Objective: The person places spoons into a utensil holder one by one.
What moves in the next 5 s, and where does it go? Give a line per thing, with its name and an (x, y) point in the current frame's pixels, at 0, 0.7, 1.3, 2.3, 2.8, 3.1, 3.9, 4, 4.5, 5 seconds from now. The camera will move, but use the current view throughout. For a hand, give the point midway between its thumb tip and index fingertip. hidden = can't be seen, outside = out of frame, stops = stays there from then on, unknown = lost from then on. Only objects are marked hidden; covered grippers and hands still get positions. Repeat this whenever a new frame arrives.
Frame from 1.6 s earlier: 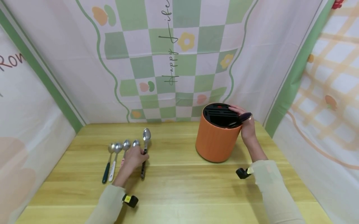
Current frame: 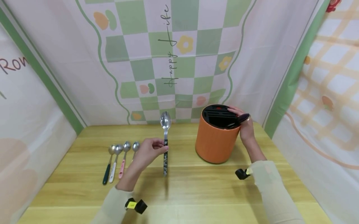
large spoon with black patterned handle: (165, 141) (184, 124) (199, 107) (219, 100) (220, 105) (222, 108) hidden hidden hidden hidden
left hand: (175, 148) (194, 132) (208, 116) (228, 106) (228, 112) (229, 114) (223, 116) (220, 117) (198, 125) (179, 136)

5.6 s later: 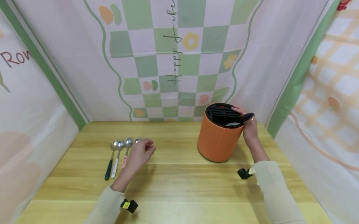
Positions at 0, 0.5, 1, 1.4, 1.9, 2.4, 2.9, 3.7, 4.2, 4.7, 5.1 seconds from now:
spoon with white handle: (136, 156) (136, 156) (136, 156) (135, 156) (136, 156) (141, 153) (145, 150) (152, 145) (160, 141) (169, 136) (178, 130)
left hand: (162, 146) (148, 153) (141, 159) (142, 163) (141, 163) (147, 160) (152, 156) (160, 152) (169, 148) (178, 142) (187, 136)

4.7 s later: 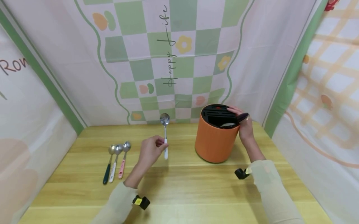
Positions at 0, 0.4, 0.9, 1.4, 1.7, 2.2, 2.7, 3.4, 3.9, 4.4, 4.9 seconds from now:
spoon with white handle: (165, 138) (174, 131) (185, 123) (195, 116) (200, 111) (208, 103) (217, 104) (217, 109) hidden hidden hidden
left hand: (175, 144) (183, 138) (194, 129) (203, 123) (209, 118) (216, 110) (223, 111) (225, 114) (224, 114) (208, 118) (192, 128)

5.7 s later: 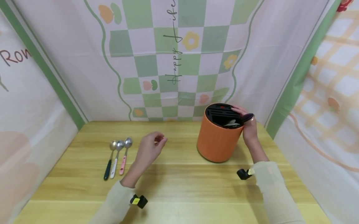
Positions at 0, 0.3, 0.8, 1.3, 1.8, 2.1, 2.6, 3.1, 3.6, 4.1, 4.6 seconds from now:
spoon with pink handle: (125, 156) (125, 156) (125, 156) (125, 156) (125, 156) (125, 156) (127, 155) (127, 155) (130, 152) (133, 150) (139, 147)
left hand: (174, 138) (165, 143) (150, 150) (136, 156) (133, 159) (133, 160) (134, 162) (134, 163) (138, 159) (142, 156) (147, 152)

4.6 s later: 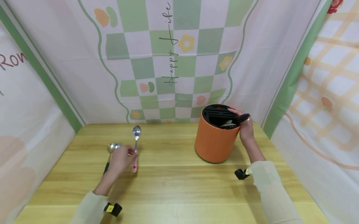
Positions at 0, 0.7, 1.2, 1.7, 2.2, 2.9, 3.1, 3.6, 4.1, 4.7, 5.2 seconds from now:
spoon with pink handle: (136, 149) (142, 146) (150, 142) (162, 138) (178, 128) (196, 116) (201, 112) (212, 102) (217, 101) (218, 108) (217, 109)
left hand: (144, 154) (151, 151) (160, 148) (170, 144) (185, 136) (203, 123) (208, 120) (218, 110) (224, 107) (223, 113) (224, 114)

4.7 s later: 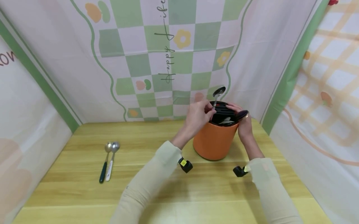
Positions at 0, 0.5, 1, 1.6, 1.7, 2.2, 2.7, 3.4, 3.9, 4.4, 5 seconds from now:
left hand: (221, 111) (222, 111) (221, 111) (199, 119) (194, 121) (176, 130) (159, 139) (135, 150) (125, 156) (121, 160) (117, 164)

